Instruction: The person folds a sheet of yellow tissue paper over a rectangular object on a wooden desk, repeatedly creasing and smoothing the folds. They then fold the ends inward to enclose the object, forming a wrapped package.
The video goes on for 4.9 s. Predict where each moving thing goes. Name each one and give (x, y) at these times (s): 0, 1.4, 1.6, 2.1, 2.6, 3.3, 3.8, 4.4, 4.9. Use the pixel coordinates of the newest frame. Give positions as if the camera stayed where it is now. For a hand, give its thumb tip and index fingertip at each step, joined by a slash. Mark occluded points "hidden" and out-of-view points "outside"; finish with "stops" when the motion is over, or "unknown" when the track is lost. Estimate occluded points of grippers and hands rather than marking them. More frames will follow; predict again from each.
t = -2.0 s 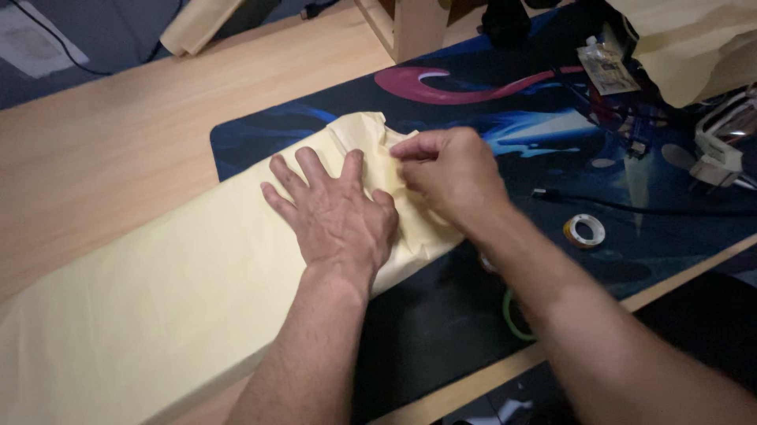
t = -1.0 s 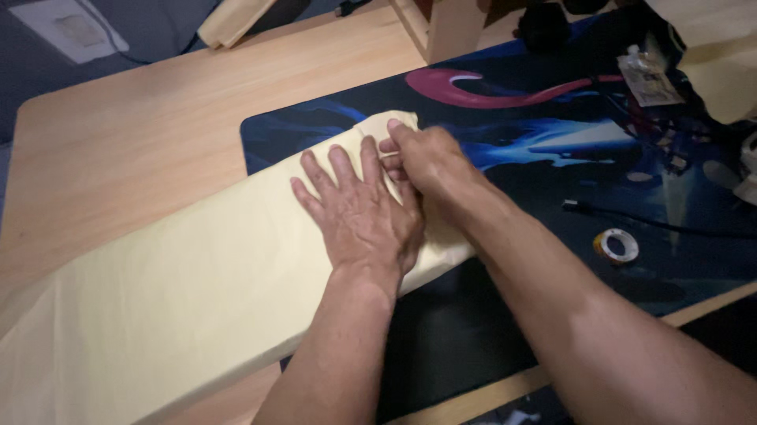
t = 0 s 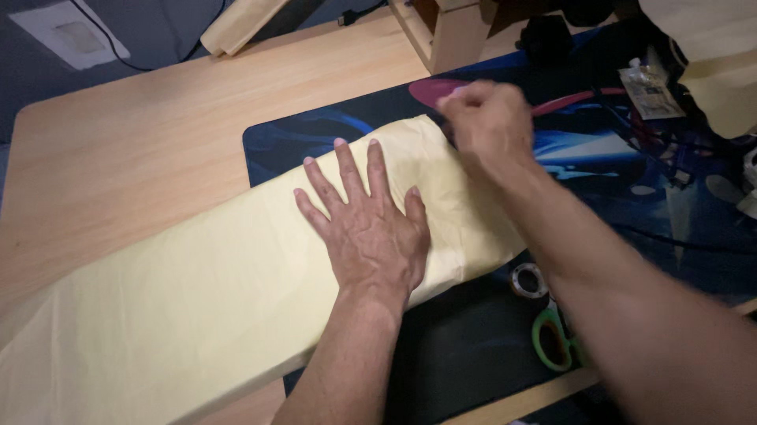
yellow tissue paper wrapped around a box: (263, 269) (246, 282) (248, 277) (258, 275) (261, 283) (272, 279) (262, 277) (254, 270) (246, 260)
left hand: (415, 192)/(373, 140) (433, 207)/(384, 164) (417, 216)/(385, 168) (413, 200)/(377, 140) (407, 213)/(386, 183) (420, 226)/(385, 188) (409, 235)/(394, 185) (413, 219)/(384, 178) (407, 204)/(367, 169)
right hand: (442, 110)/(447, 119) (430, 224)/(410, 226) (428, 233)/(411, 244) (403, 179)/(374, 169) (433, 142)/(427, 129) (443, 105)/(437, 99) (447, 198)/(429, 187) (447, 229)/(428, 230) (491, 212)/(463, 204)

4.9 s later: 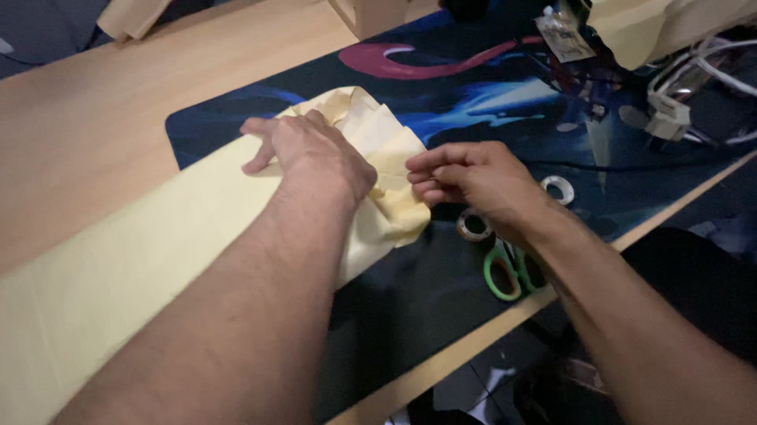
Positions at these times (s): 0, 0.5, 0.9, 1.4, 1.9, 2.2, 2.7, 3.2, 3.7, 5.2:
yellow tissue paper wrapped around a box: (183, 253) (185, 252) (172, 269) (178, 277) (178, 277) (172, 282) (145, 315) (169, 306) (166, 320) (128, 301)
left hand: (348, 174)/(304, 145) (329, 163)/(314, 144) (375, 212)/(357, 159) (386, 237)/(385, 201) (387, 244)/(380, 185) (391, 251)/(348, 150) (105, 291)/outside (74, 360)/(15, 356) outside (270, 243)/(230, 184)
right hand: (428, 172)/(403, 168) (411, 219)/(375, 206) (402, 241)/(388, 226) (415, 214)/(399, 212) (432, 190)/(411, 179) (360, 167)/(339, 175) (130, 249)/(123, 210) (88, 364)/(67, 315) (57, 412)/(18, 314) (355, 202)/(360, 201)

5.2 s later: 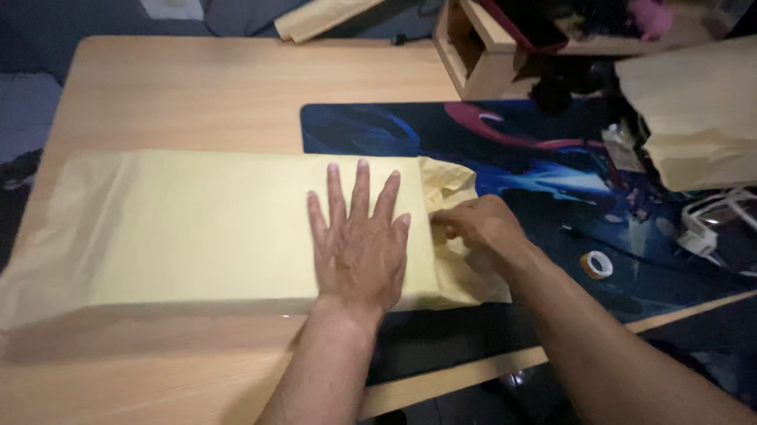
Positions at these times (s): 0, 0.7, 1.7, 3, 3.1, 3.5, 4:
yellow tissue paper wrapped around a box: (266, 231) (309, 225) (299, 225) (310, 226) (312, 229) (308, 229) (292, 232)
left hand: (406, 220)/(394, 170) (454, 227)/(414, 177) (426, 232)/(406, 183) (432, 242)/(406, 180) (439, 236)/(404, 181) (451, 240)/(414, 174) (434, 251)/(408, 177)
right hand: (444, 221)/(444, 223) (477, 193)/(474, 208) (435, 191)/(416, 207) (488, 215)/(462, 214) (488, 230)/(464, 222) (460, 264)/(447, 267) (462, 244)/(449, 239)

